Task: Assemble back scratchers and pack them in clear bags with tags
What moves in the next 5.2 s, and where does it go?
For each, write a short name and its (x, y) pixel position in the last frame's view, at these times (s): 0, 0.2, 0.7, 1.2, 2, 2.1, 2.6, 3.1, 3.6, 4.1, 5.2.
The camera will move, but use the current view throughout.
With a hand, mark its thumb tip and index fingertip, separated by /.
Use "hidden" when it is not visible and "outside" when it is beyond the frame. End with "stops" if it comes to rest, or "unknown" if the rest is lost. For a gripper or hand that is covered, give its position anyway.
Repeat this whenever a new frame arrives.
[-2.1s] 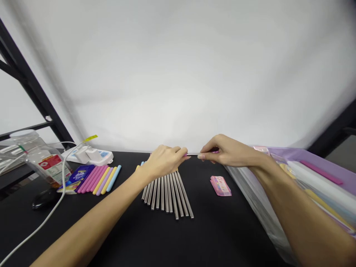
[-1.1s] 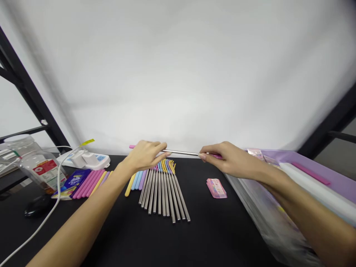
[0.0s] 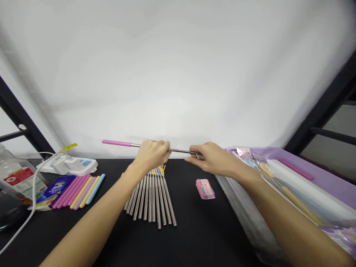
pink telescopic back scratcher: (158, 148) (151, 143) (140, 141) (117, 139) (139, 148) (141, 144) (175, 147) (180, 154) (160, 150) (148, 143) (157, 144)
left hand: (166, 148)/(164, 149) (150, 140)/(147, 143) (141, 136)/(140, 140) (142, 137)/(143, 141) (162, 146)/(160, 149) (163, 145)/(163, 147) (154, 143)/(147, 147) (169, 153)/(168, 156) (157, 148)/(158, 150) (151, 142)/(151, 143) (154, 144)/(156, 147)
right hand: (191, 158)/(201, 160) (196, 153)/(213, 155) (198, 149)/(218, 157) (196, 153)/(209, 158) (199, 154)/(208, 158) (199, 154)/(208, 157) (206, 154)/(213, 160) (186, 156)/(194, 165) (191, 152)/(210, 163) (199, 149)/(219, 160) (197, 150)/(212, 160)

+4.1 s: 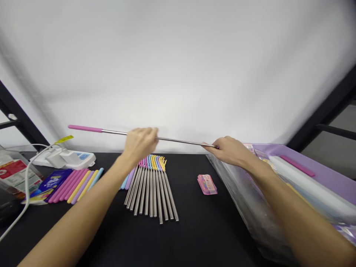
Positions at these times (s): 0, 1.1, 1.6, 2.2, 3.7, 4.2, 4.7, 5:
pink telescopic back scratcher: (149, 137) (159, 138) (183, 149) (186, 152) (200, 161) (190, 145) (180, 151) (172, 158)
clear plastic bag: hidden hidden hidden hidden (228, 152) (223, 164) (210, 142) (204, 143)
left hand: (152, 136)/(152, 137) (156, 138)/(157, 141) (164, 147)/(166, 149) (181, 150)/(184, 151) (199, 165)/(208, 156) (194, 146)/(194, 154) (187, 145)/(185, 154) (185, 156)/(178, 166)
right hand: (202, 145)/(223, 156) (200, 146)/(215, 156) (200, 149)/(205, 156) (192, 163)/(210, 161) (240, 161)/(245, 163) (222, 148)/(231, 152) (209, 142)/(210, 144) (206, 141)/(207, 128)

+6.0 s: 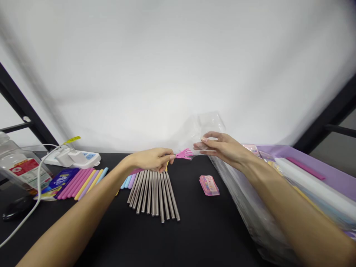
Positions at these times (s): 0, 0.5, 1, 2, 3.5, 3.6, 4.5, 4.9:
pink telescopic back scratcher: (164, 160) (169, 159) (172, 153) (180, 157) (185, 153) (185, 155) (192, 153) (202, 146)
clear plastic bag: (201, 133) (199, 131) (203, 130) (201, 138) (204, 142) (205, 142) (210, 138) (214, 138)
left hand: (178, 158)/(171, 166) (181, 158)/(181, 149) (184, 153)/(186, 137) (195, 153)/(188, 156) (189, 158)/(184, 158) (190, 158)/(184, 160) (193, 164)/(192, 162) (193, 167)/(194, 161)
right hand: (201, 138)/(203, 140) (200, 136)/(203, 139) (201, 133)/(202, 137) (195, 138)/(194, 142) (198, 136)/(197, 139) stops

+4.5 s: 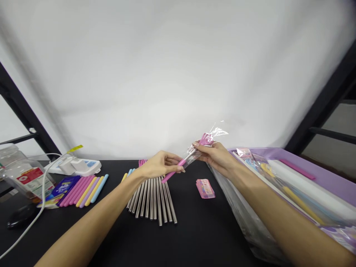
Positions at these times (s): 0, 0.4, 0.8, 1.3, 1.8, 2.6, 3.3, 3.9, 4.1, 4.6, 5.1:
pink telescopic back scratcher: (187, 158) (196, 151) (199, 147) (202, 144) (203, 143) (205, 144) (200, 147) (200, 145) (199, 148) (194, 193) (193, 195)
clear plastic bag: (202, 144) (206, 144) (210, 140) (204, 144) (203, 145) (205, 145) (200, 152) (202, 143) (199, 146) (197, 201) (196, 201)
left hand: (187, 168)/(187, 166) (187, 171)/(189, 166) (189, 167)/(188, 166) (189, 168)/(190, 171) (192, 171)/(188, 176) (191, 172)/(187, 172) (188, 196)/(189, 176) (192, 171)/(181, 162) (193, 176)/(183, 165) (180, 146)/(180, 139) (182, 151)/(173, 145)
right hand: (192, 144)/(193, 146) (192, 147)/(193, 146) (193, 148)/(194, 145) (192, 150)/(193, 147) (192, 149)/(192, 147) (195, 151)/(196, 144) (192, 154)/(191, 146) (191, 155)/(190, 152) (190, 154)/(190, 157) (190, 195)/(194, 195) (190, 201)/(196, 199)

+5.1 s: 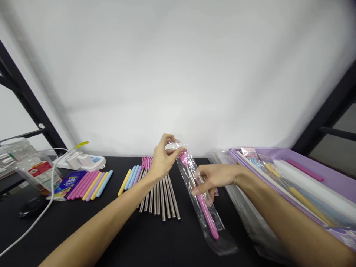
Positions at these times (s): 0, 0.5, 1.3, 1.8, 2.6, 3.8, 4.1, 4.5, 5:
pink telescopic back scratcher: (197, 191) (198, 204) (194, 218) (195, 218) (195, 220) (192, 221) (192, 221) (193, 219) (194, 219)
clear plastic bag: (199, 197) (201, 211) (196, 220) (197, 220) (196, 220) (193, 219) stops
pink paper tag: (214, 192) (214, 192) (214, 192) (210, 186) (210, 184) (201, 156) (200, 157) (195, 158) (195, 159)
left hand: (186, 148)/(176, 142) (191, 161)/(186, 144) (195, 181)/(193, 160) (196, 183)/(194, 161) (195, 184)/(194, 162) (200, 184)/(196, 150) (200, 182)/(194, 151) (201, 177)/(200, 165) (201, 179)/(200, 168)
right hand: (194, 197)/(200, 195) (200, 175)/(202, 172) (213, 194)/(208, 177) (214, 195)/(207, 177) (213, 194)/(209, 176) (197, 153)/(194, 152) stops

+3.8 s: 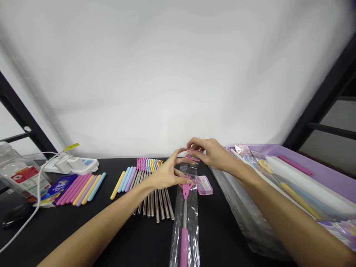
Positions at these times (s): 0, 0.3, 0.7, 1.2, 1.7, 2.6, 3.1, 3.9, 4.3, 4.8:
pink telescopic back scratcher: (185, 222) (185, 222) (187, 220) (187, 219) (187, 221) (189, 217) (189, 221) (241, 169) (285, 179) (289, 187)
clear plastic bag: (186, 220) (186, 219) (188, 218) (188, 218) (188, 220) (190, 217) (191, 219) (242, 171) (285, 179) (289, 187)
pink paper tag: (191, 156) (191, 156) (187, 157) (187, 159) (187, 163) (186, 160) (188, 163) (191, 134) (246, 140) (244, 149)
left hand: (193, 183)/(190, 149) (194, 181)/(188, 150) (194, 176)/(194, 165) (194, 178)/(194, 168) (194, 179)/(194, 163) (192, 174)/(192, 168) (195, 176)/(195, 169) (204, 136)/(197, 135) (259, 168)/(259, 164) (254, 170)/(259, 168)
right hand: (191, 152)/(187, 152) (189, 152)/(189, 152) (189, 151)/(188, 153) (189, 153)/(188, 152) (189, 160)/(191, 156) (187, 149)/(186, 157) (188, 157)/(187, 158) (224, 160)/(226, 154) (272, 165)/(270, 159) (265, 168)/(270, 168)

